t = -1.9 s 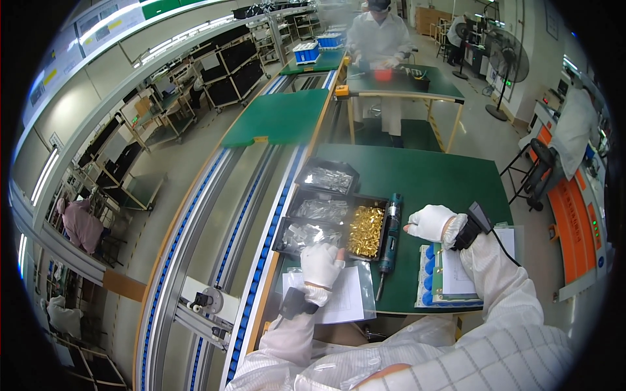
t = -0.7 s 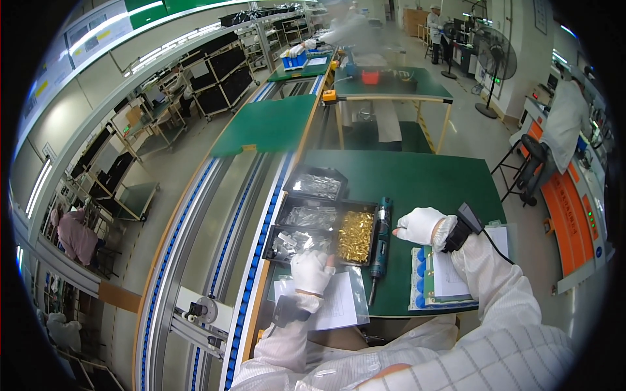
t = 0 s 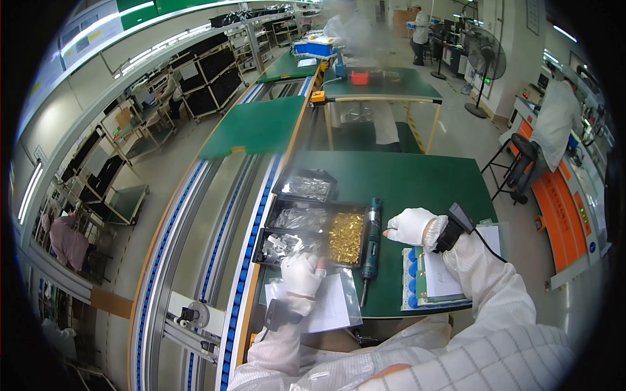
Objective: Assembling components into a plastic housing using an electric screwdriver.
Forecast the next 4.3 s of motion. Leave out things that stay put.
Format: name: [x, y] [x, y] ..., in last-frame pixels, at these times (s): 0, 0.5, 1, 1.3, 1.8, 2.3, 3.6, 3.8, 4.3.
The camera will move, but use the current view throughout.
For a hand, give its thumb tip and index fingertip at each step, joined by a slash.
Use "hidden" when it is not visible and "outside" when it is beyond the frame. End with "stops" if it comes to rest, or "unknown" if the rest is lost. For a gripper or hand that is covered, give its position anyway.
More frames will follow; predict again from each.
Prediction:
left hand: [322, 261]/[315, 266] [321, 260]/[314, 267] [321, 262]/[314, 266] [321, 261]/[313, 267] [321, 262]/[313, 267] [322, 263]/[315, 267] [333, 255]/[328, 260] [335, 255]/[331, 257] [340, 248]/[336, 249]
right hand: [387, 233]/[396, 233] [387, 233]/[395, 232] [386, 233]/[396, 232] [387, 233]/[395, 232] [387, 234]/[394, 232] [387, 233]/[395, 233] [400, 220]/[407, 220] [402, 222]/[405, 217] [400, 215]/[404, 214]

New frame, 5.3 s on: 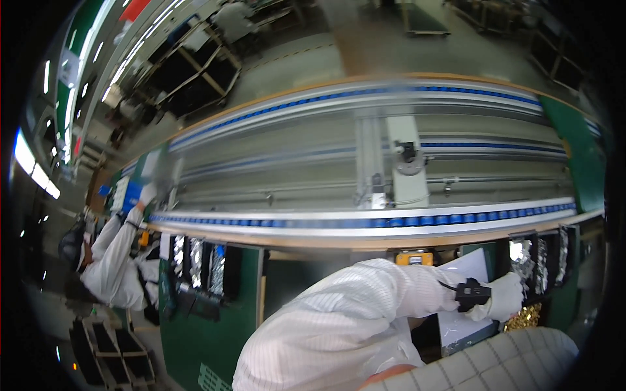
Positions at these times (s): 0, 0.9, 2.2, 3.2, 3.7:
left hand: [506, 312]/[504, 308] [507, 312]/[502, 305] [505, 303]/[500, 298] stops

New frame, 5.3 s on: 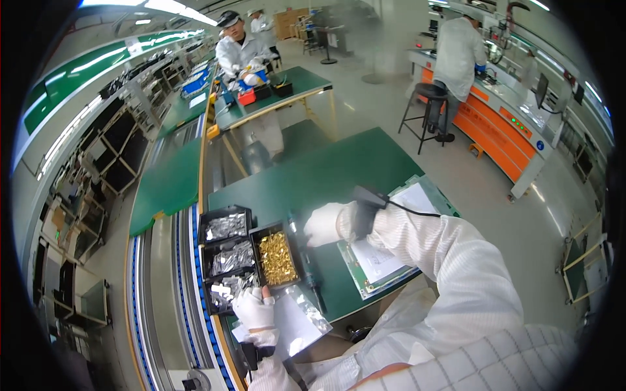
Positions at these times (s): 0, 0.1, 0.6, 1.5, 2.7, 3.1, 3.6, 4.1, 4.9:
right hand: [313, 244]/[317, 237] [313, 244]/[319, 236] [318, 237]/[324, 229] [316, 240]/[321, 232] [302, 226]/[305, 233] [302, 237]/[308, 241] [317, 312]/[317, 306] [307, 304]/[308, 295] [296, 302]/[299, 293]

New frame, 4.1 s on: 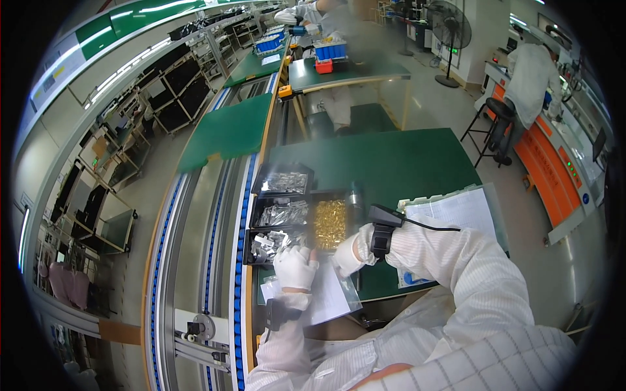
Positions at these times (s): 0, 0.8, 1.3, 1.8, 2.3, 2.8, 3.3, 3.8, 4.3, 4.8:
left hand: [313, 256]/[307, 257] [311, 254]/[306, 257] [309, 257]/[304, 240] [310, 255]/[303, 243] stops
right hand: [344, 277]/[348, 269] [335, 273]/[339, 265] [336, 260]/[336, 250] [337, 261]/[336, 251] [338, 257]/[337, 252] [338, 257]/[337, 252] [338, 258]/[338, 251] [339, 260]/[338, 251] [359, 272]/[348, 268] [345, 274]/[348, 269]

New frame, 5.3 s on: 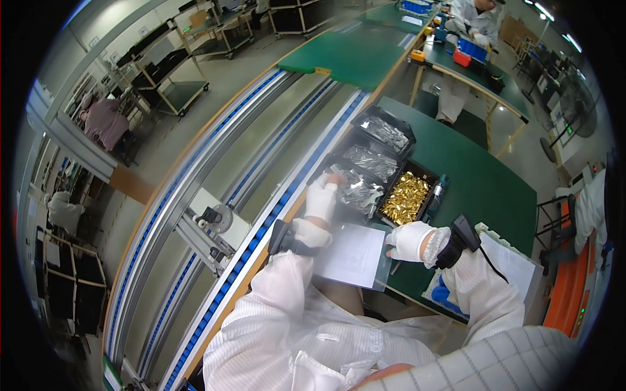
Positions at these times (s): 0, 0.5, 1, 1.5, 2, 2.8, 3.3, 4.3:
left hand: [336, 175]/[344, 182] [352, 194]/[348, 192] [344, 192]/[341, 190] [345, 193]/[340, 191] [344, 193]/[340, 191] [278, 237]/[275, 239] [312, 249]/[306, 246] [302, 218]/[298, 216]
right hand: [390, 254]/[392, 245] [388, 253]/[392, 248] [387, 253]/[389, 248] [386, 253]/[389, 248] [384, 251]/[385, 245] [388, 250]/[392, 243] [388, 249]/[391, 241] [418, 245]/[404, 256]

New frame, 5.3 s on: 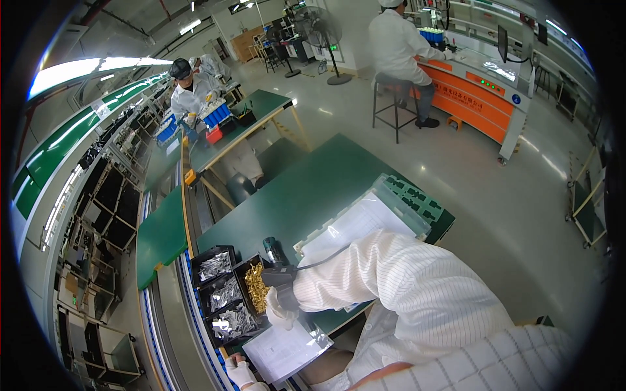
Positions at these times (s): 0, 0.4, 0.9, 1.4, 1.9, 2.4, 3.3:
left hand: [237, 355]/[238, 354] [247, 355]/[251, 356] stops

